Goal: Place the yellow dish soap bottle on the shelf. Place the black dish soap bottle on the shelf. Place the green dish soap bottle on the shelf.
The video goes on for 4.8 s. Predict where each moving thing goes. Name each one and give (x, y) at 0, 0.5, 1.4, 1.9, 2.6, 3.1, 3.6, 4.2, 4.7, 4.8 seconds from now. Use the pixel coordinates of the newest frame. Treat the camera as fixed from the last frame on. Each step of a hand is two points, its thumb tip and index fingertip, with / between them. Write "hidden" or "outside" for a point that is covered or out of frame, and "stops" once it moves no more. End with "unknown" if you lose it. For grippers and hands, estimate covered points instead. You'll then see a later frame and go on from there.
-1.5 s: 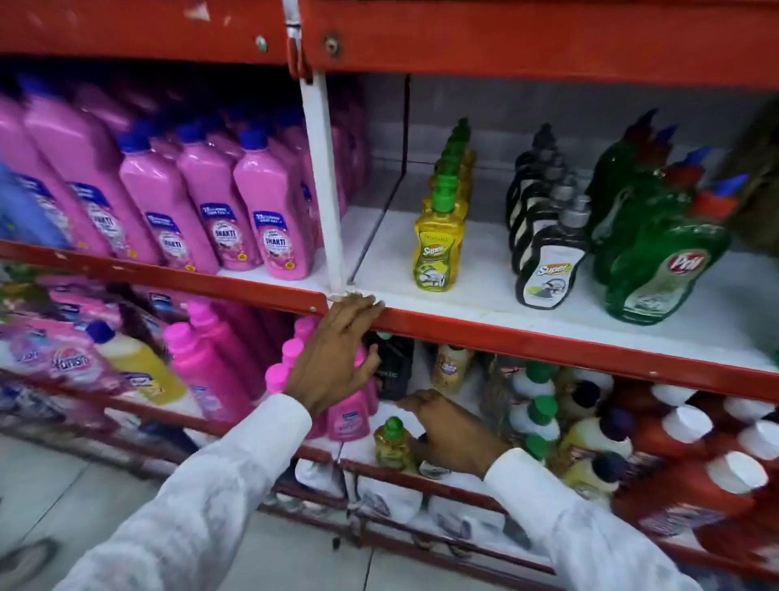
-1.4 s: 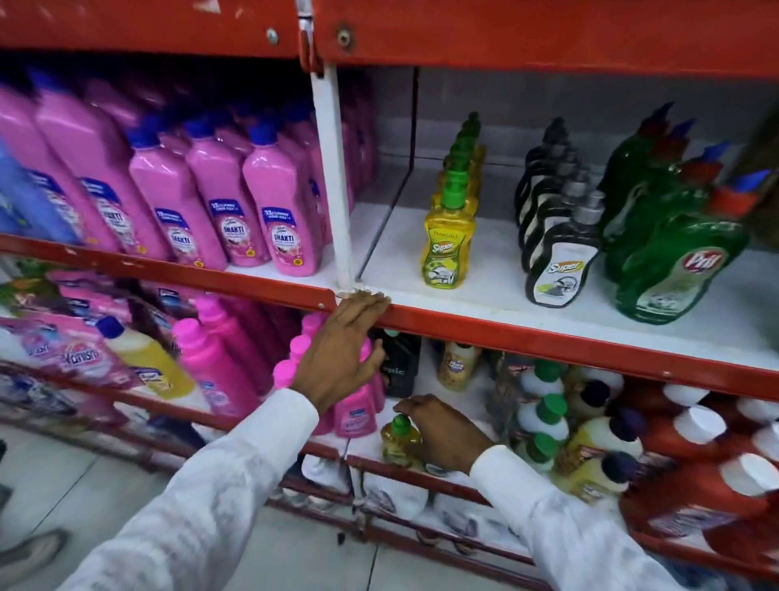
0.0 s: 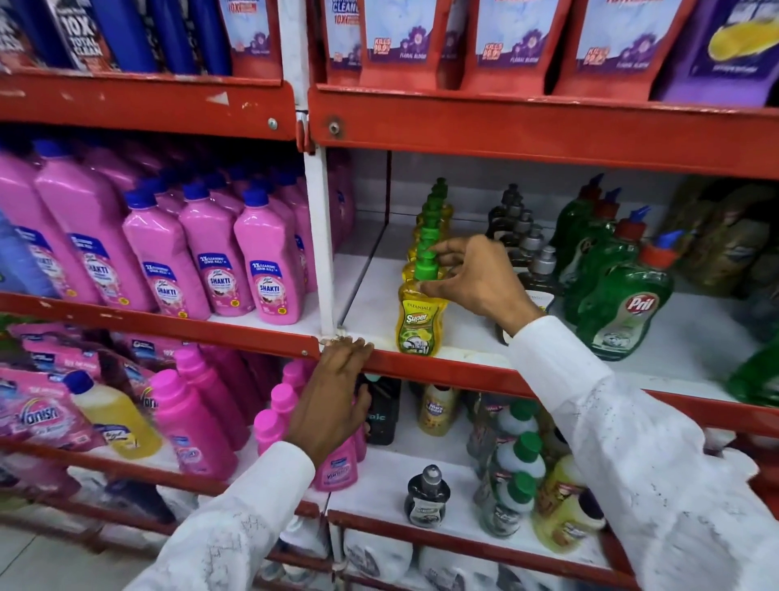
black dish soap bottle: (427, 498) (427, 498) (539, 351) (540, 322) (528, 321) stops
green Pril dish soap bottle: (760, 375) (760, 375) (760, 375) (760, 375) (760, 375) outside (688, 322) (643, 330) (635, 329) (637, 330)
left hand: (364, 388)/(369, 345) (398, 388)/(390, 349) (402, 389)/(393, 352) (405, 392)/(394, 349) (557, 411)/(567, 368) (548, 418)/(559, 372) (538, 413)/(551, 368) (609, 379)/(599, 339) (618, 373)/(603, 350) (618, 372)/(603, 349)
right hand: (415, 290)/(429, 255) (443, 448)/(438, 423) (533, 326)/(545, 277) (535, 287)/(545, 254) (620, 335)/(630, 310) (754, 349)/outside (641, 326)/(715, 324) (666, 360)/(683, 336) (660, 370)/(654, 346) (663, 370)/(655, 346)

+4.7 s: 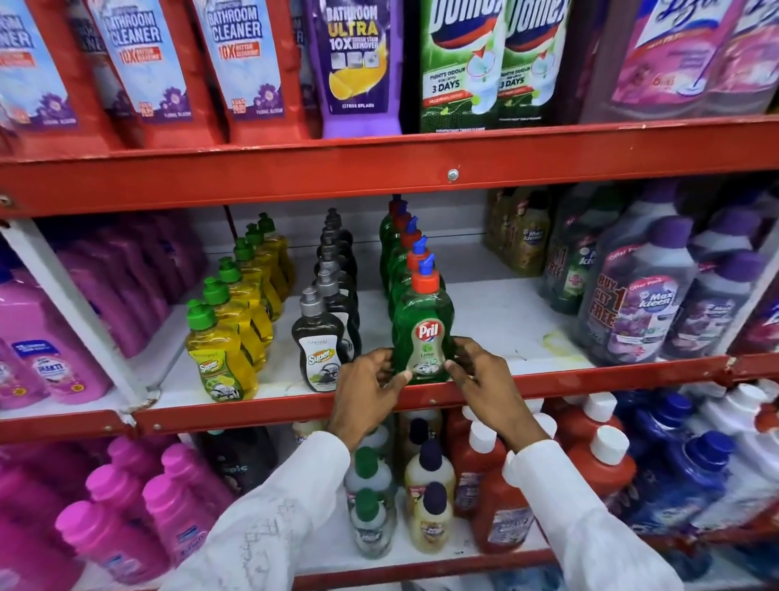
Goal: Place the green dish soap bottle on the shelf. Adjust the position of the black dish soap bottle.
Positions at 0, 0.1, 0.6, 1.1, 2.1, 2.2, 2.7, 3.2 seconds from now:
black dish soap bottle: (320, 346) (320, 346) (320, 346) (324, 347) (335, 347) (336, 346) (335, 346) (314, 348)
left hand: (412, 375)/(403, 354) (412, 373)/(403, 353) (369, 373)/(369, 356) (315, 380)/(311, 353) (327, 384)/(299, 340) (328, 383)/(310, 338) (325, 381)/(322, 340) (223, 394)/(231, 379)
right hand: (448, 363)/(446, 340) (450, 362)/(446, 340) (465, 369)/(467, 350) (349, 374)/(346, 347) (344, 385)/(366, 336) (341, 383)/(363, 338) (341, 379)/(349, 337) (337, 380)/(333, 367)

